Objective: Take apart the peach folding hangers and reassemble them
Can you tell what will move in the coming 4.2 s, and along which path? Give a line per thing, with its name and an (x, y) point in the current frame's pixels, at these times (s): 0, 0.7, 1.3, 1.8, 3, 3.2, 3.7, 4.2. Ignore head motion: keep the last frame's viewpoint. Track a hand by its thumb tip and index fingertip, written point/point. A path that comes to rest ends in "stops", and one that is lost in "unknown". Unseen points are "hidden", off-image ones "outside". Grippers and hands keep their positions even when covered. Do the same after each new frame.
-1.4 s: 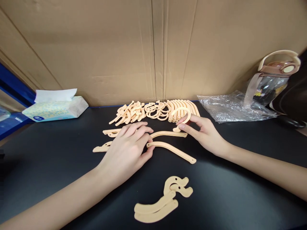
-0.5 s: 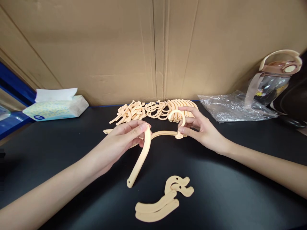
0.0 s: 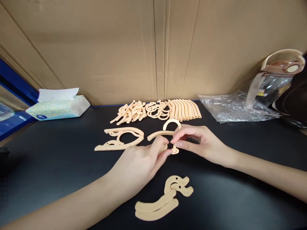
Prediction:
peach hanger hook: (176, 128) (176, 131) (175, 134) (174, 133) (177, 131) (177, 129) (162, 127) (158, 129)
long curved peach hanger arm: (165, 148) (160, 155) (165, 159) (164, 158) (163, 156) (160, 156) (157, 154) (136, 172)
long curved peach hanger arm: (165, 133) (165, 133) (165, 133) (165, 133) (165, 133) (165, 133) (171, 137) (172, 132)
left hand: (166, 149)/(165, 148) (163, 157)/(165, 158) (169, 162)/(171, 158) (166, 159)/(166, 159) (163, 157)/(161, 161) (164, 157)/(167, 150) (168, 153)/(170, 146) (163, 144)/(166, 145)
right hand: (175, 143)/(173, 145) (176, 138)/(172, 136) (176, 141)/(172, 142) (175, 142)/(175, 144) (174, 142)/(174, 146) (175, 142)/(172, 142) (176, 137)/(169, 138) (180, 130)/(183, 137)

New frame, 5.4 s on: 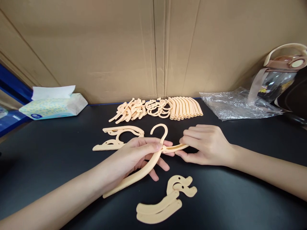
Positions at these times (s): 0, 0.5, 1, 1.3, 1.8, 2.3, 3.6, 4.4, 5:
peach hanger hook: (163, 132) (163, 133) (164, 131) (165, 131) (165, 131) (168, 134) (171, 125) (178, 134) (179, 136)
long curved peach hanger arm: (135, 177) (136, 181) (142, 174) (143, 173) (143, 173) (145, 174) (173, 155) (181, 149) (181, 150)
long curved peach hanger arm: (180, 147) (181, 151) (182, 152) (183, 152) (183, 152) (184, 152) (173, 121) (173, 129) (173, 130)
left hand: (165, 143)/(173, 147) (169, 149)/(173, 154) (168, 148)/(174, 149) (169, 149)/(175, 151) (168, 149)/(175, 150) (170, 153)/(176, 154) (167, 160)/(170, 157) (165, 155)/(172, 152) (166, 157)/(173, 152)
right hand: (176, 149)/(187, 149) (176, 157)/(188, 152) (176, 156)/(192, 154) (176, 156)/(195, 155) (176, 155)/(194, 154) (175, 157)/(189, 154) (178, 134)/(179, 138) (187, 128)/(181, 134) (184, 131)/(179, 136)

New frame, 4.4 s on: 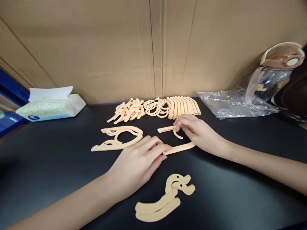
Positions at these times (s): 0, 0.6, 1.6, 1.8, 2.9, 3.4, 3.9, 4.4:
peach hanger hook: (177, 133) (177, 135) hidden hidden (182, 124) (181, 128) (181, 132) (179, 134)
long curved peach hanger arm: (180, 148) (179, 149) (177, 149) (177, 149) (175, 145) (172, 152) (172, 156) (172, 157)
long curved peach hanger arm: (171, 128) (171, 129) (169, 130) (171, 129) (183, 115) (182, 119) (182, 121) (180, 124)
peach hanger end piece with clip: (165, 197) (165, 197) (180, 174) (176, 175) (159, 146) (160, 154) (163, 158) hidden
left hand: (164, 154)/(170, 151) (164, 156)/(171, 151) (173, 181)/(186, 178) (167, 169)/(182, 166) (159, 149)/(155, 157) (168, 158)/(157, 161) (169, 161)/(156, 164) (167, 160)/(154, 165)
right hand: (185, 127)/(179, 133) (182, 130)/(178, 135) (178, 136)/(174, 141) (176, 141)/(173, 142) (176, 147)/(178, 148) (175, 155)/(180, 154) (176, 158)/(181, 158) (176, 161)/(181, 160)

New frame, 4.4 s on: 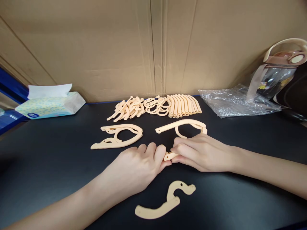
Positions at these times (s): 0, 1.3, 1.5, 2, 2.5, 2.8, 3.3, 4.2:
peach hanger hook: (179, 133) (177, 136) (177, 135) (177, 134) (176, 131) (178, 138) (177, 139) (173, 122)
long curved peach hanger arm: (171, 155) (171, 159) (170, 158) (171, 157) (176, 156) (182, 153) stops
long curved peach hanger arm: (180, 122) (178, 125) (178, 125) (177, 123) (178, 124) (175, 129) (172, 129) (173, 114)
peach hanger end piece with clip: hidden hidden hidden hidden hidden (158, 164) (158, 164) (169, 142)
left hand: (166, 159)/(153, 163) (167, 164)/(153, 166) (168, 164)/(153, 165) (166, 162)/(154, 166) (165, 161)/(153, 167) (165, 160)/(152, 165) (167, 162)/(154, 166) (150, 157)/(164, 160)
right hand: (175, 159)/(181, 158) (174, 162)/(180, 160) (173, 161)/(178, 159) (174, 159)/(178, 158) (173, 163)/(176, 157) (182, 129)/(184, 135) (179, 129)/(177, 135) (180, 121)/(174, 123)

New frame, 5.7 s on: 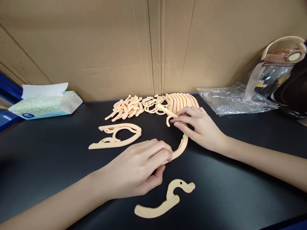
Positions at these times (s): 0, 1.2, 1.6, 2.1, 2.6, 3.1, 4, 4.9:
peach hanger hook: (169, 120) (168, 138) (171, 140) (170, 140) (163, 140) (165, 143) (162, 143) (162, 142)
long curved peach hanger arm: (179, 151) (175, 148) (169, 161) (166, 163) (165, 131) (166, 130) (163, 127) (161, 127)
long curved peach hanger arm: (170, 113) (167, 130) (177, 142) (176, 144) (166, 150) (166, 152) (164, 154) (167, 156)
peach hanger end piece with clip: (177, 149) (166, 144) (163, 148) (159, 142) (167, 135) (168, 134) (165, 131) (165, 131)
peach hanger end piece with clip: (170, 201) (170, 201) (170, 201) (170, 201) (170, 201) (170, 201) (181, 189) (212, 153)
left hand: (161, 163)/(170, 165) (158, 146)/(161, 145) (158, 145)/(163, 143) (160, 145)/(159, 143) (161, 146)/(160, 141) (162, 149)/(167, 143) (152, 148)/(163, 138) (151, 149)/(162, 139)
right hand: (177, 123)/(172, 124) (174, 134)/(174, 138) (177, 134)/(174, 139) (175, 136)/(165, 139) (173, 145)/(170, 145) (174, 150)/(170, 150) (183, 166)/(177, 180) (197, 148)/(204, 145)

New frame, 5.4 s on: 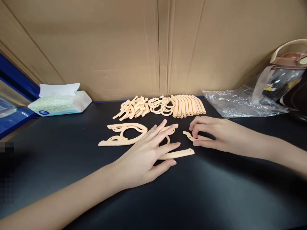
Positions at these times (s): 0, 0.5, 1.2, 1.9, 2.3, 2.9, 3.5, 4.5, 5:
peach hanger hook: (168, 139) (170, 128) (172, 129) (173, 129) (173, 130) (174, 130) (175, 132) (177, 133) (177, 135)
long curved peach hanger arm: (173, 155) (177, 145) (177, 144) (177, 145) (177, 146) (179, 146) (178, 147) (180, 149) (181, 151)
peach hanger end piece with clip: (171, 132) (169, 128) (171, 128) (172, 128) (172, 129) (174, 130) (175, 131) (176, 132) (178, 134)
peach hanger end piece with clip: (201, 139) (197, 128) (199, 135) (202, 137) (203, 137) (203, 137) (202, 139) (204, 145) (205, 149)
left hand: (173, 161)/(181, 145) (171, 152)/(174, 151) (170, 152)/(174, 149) (171, 153)/(173, 152) (172, 154)/(172, 154) (173, 154)/(176, 151) (173, 155)/(174, 155) (173, 157)/(176, 157) (174, 158)/(176, 157)
right hand: (195, 142)/(197, 141) (197, 131)/(197, 132) (194, 139)/(193, 143) (192, 144)/(191, 145) (191, 144)/(197, 148) (191, 145)/(199, 147) (192, 146)/(199, 149) (195, 147)/(202, 147) (195, 149)/(202, 148)

